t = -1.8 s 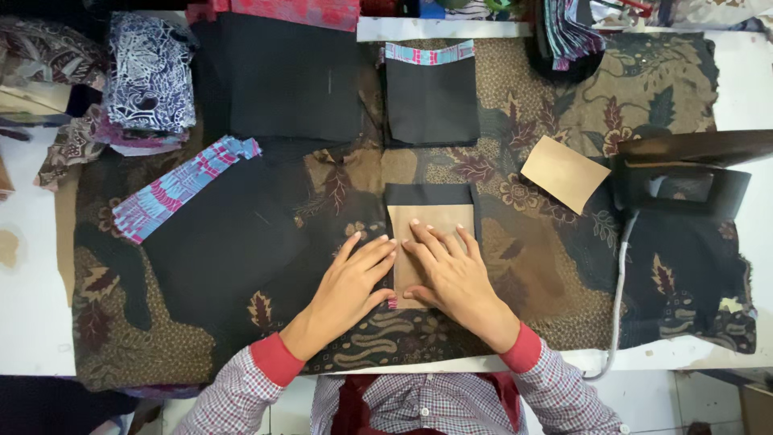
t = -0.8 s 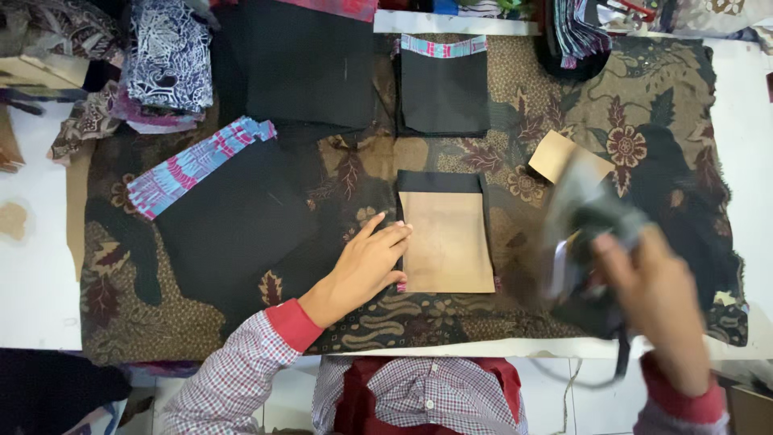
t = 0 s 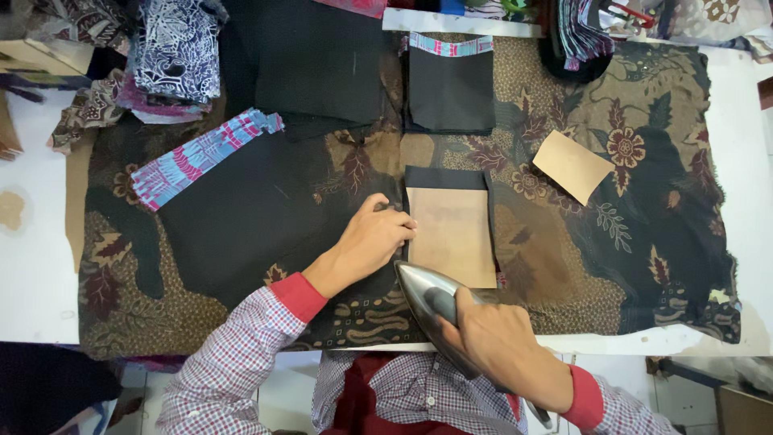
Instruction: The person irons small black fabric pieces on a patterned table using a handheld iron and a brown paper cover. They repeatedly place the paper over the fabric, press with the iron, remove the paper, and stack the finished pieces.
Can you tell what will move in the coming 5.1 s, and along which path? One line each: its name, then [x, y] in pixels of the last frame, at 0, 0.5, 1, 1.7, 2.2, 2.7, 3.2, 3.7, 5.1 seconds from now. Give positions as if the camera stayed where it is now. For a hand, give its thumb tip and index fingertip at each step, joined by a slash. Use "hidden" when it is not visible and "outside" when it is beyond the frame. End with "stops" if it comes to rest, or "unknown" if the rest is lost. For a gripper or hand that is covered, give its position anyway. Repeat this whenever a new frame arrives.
clothes iron: [447, 314] [442, 290] [439, 267] [433, 239] [440, 219] [500, 227] [686, 175] [690, 162] [690, 162]
large brown paper template: [451, 237] [454, 225] [450, 214] [450, 214] [450, 214] [452, 230] stops
small brown paper card: [572, 167] [572, 167] [572, 167] [572, 167] [572, 167] [572, 167] [572, 167] [560, 143] [505, 131]
black fabric pocket piece with patterned trim: [447, 180] [448, 180] [457, 179] [457, 176] [457, 176] [430, 178] [441, 179] [444, 173] [437, 176]
left hand: [403, 242]/[411, 237] [399, 212]/[414, 216] [414, 197]/[419, 201] [424, 164]/[423, 162] [389, 225]/[397, 217] [425, 271]/[423, 251] [437, 258]/[427, 237] [448, 257]/[441, 233] [454, 248]/[454, 243]
right hand: [440, 322]/[465, 306] [435, 284]/[461, 277] [432, 262]/[458, 259] [427, 231]/[453, 231] [428, 196]/[455, 197] [506, 204]/[527, 196] [682, 191]/[702, 183] [557, 168]/[554, 137] [527, 163]/[514, 134]

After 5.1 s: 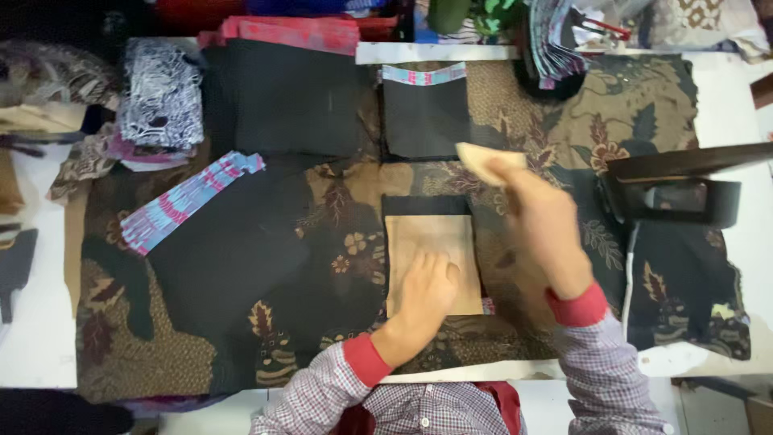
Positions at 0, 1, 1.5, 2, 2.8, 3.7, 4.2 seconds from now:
small brown paper card: [490, 163] [571, 175] stops
black fabric pocket piece with patterned trim: [426, 208] [401, 209] [458, 203] [459, 202] [437, 206] stops
left hand: [447, 278]/[447, 273] [435, 277]/[439, 266] [432, 279]/[433, 265] [432, 276]/[430, 265] [465, 250]/[478, 238] [468, 257]/[477, 233] [465, 261]/[475, 232]
right hand: [511, 196]/[496, 168] [412, 236]/[395, 227] [389, 219]/[382, 218] [401, 223]/[389, 217] [482, 221]/[491, 213] [487, 222]/[488, 213] [487, 229]/[483, 204]

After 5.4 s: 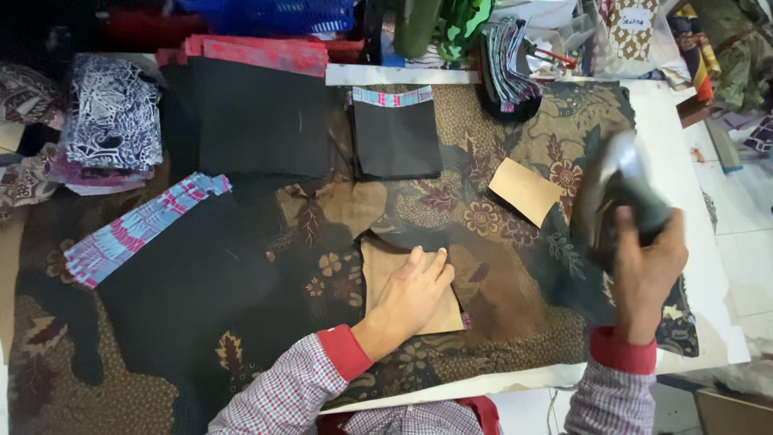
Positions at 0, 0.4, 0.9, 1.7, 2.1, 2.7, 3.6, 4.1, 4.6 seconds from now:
clothes iron: [621, 203] [494, 266] [492, 266] [505, 272] stops
black fabric pocket piece with patterned trim: [406, 239] [401, 240] [393, 248] [372, 241] [366, 244] [361, 250] [357, 252] stops
left hand: [435, 290]/[446, 267] [436, 295]/[445, 271] [355, 247]/[359, 238] [357, 268]/[353, 251] [358, 272]/[356, 255] [358, 269]/[358, 255] [362, 273]/[360, 257] [362, 271]/[364, 261] [362, 276]/[361, 268]
right hand: [615, 213]/[634, 215] [470, 251]/[509, 251] [452, 264]/[457, 226] [387, 277]/[368, 251] [383, 255]/[381, 227] [356, 236]/[375, 231] [367, 245]/[366, 240] [366, 251]/[363, 243] [365, 252]/[363, 244]

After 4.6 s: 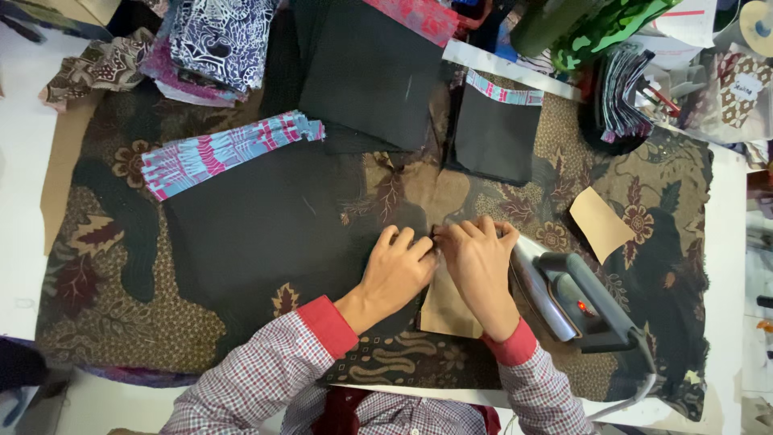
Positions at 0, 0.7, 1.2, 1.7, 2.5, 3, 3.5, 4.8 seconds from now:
clothes iron: [568, 297] [568, 297] [558, 286] [520, 238] [486, 235] [515, 243] [524, 248] [772, 271]
black fabric pocket piece with patterned trim: [440, 237] [463, 241] [477, 245] [468, 246] [479, 251] stops
left hand: [432, 262]/[432, 254] [415, 251]/[438, 234] [414, 256]/[431, 236] [414, 261]/[429, 241] [411, 244]/[426, 233] [425, 254]/[427, 241] [431, 258]/[438, 251] [458, 285]/[459, 275]
right hand: [443, 239]/[443, 231] [452, 274]/[437, 241] [545, 268]/[586, 274] [495, 239]/[536, 231] [459, 247]/[482, 218] [486, 247]/[515, 235] [488, 247]/[519, 235] [594, 258]/[624, 243]

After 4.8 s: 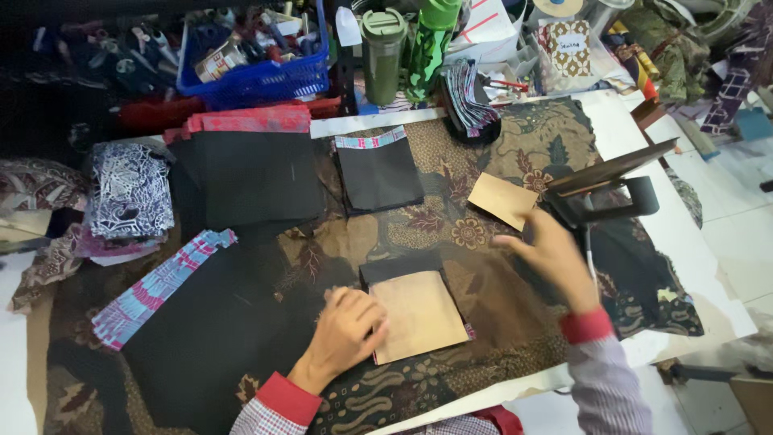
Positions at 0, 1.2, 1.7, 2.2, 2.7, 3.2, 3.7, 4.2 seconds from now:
large brown paper template: [417, 314] [417, 314] [417, 314] [404, 317] [424, 309] [495, 189] stops
small brown paper card: [502, 201] [396, 262] [400, 268] [503, 232] stops
black fabric pocket piece with patterned trim: [402, 267] [402, 267] [402, 267] [399, 268] [408, 310] [409, 309] [406, 308] [430, 326]
left hand: [385, 326]/[380, 316] [395, 340]/[389, 335] [393, 337]/[386, 332] [351, 302]/[366, 275] [357, 302]/[354, 270] [367, 364]/[366, 354] [367, 363]/[372, 351] [379, 336]/[378, 326]
right hand: [507, 241]/[527, 215] [413, 279]/[387, 262] [411, 286]/[391, 268] [440, 355]/[428, 319] [492, 320]/[481, 313] [486, 305]/[485, 294] [450, 357]/[449, 327] [478, 305]/[469, 302]

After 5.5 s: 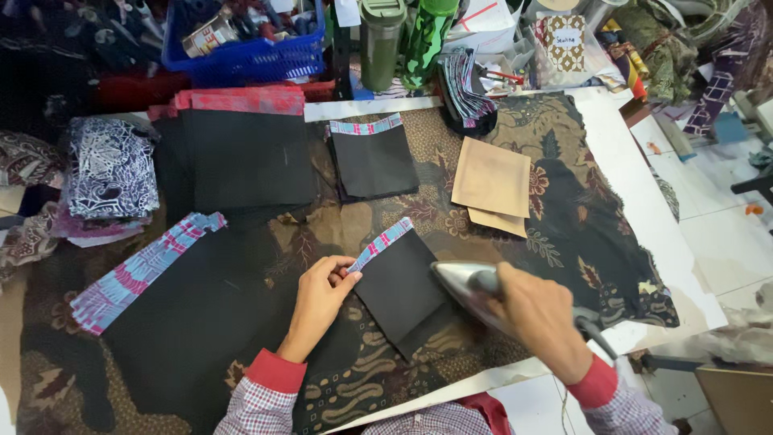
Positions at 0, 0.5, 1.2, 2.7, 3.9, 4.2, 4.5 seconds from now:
clothes iron: [495, 297] [502, 301] [604, 172] [591, 153] stops
black fabric pocket piece with patterned trim: [402, 285] [403, 287] [406, 289] [368, 158] [370, 153] stops
left hand: [357, 275]/[353, 261] [356, 275]/[351, 260] [357, 274]/[351, 258] [326, 112]/[325, 116] [344, 180]/[336, 175] [342, 182]/[338, 178] [340, 176]/[336, 171]
right hand: [477, 291]/[504, 282] [470, 299]/[496, 294] [615, 175]/[623, 163] [391, 110]/[392, 118] [410, 179]/[413, 170] [406, 180]/[409, 173] [410, 171]/[410, 164]

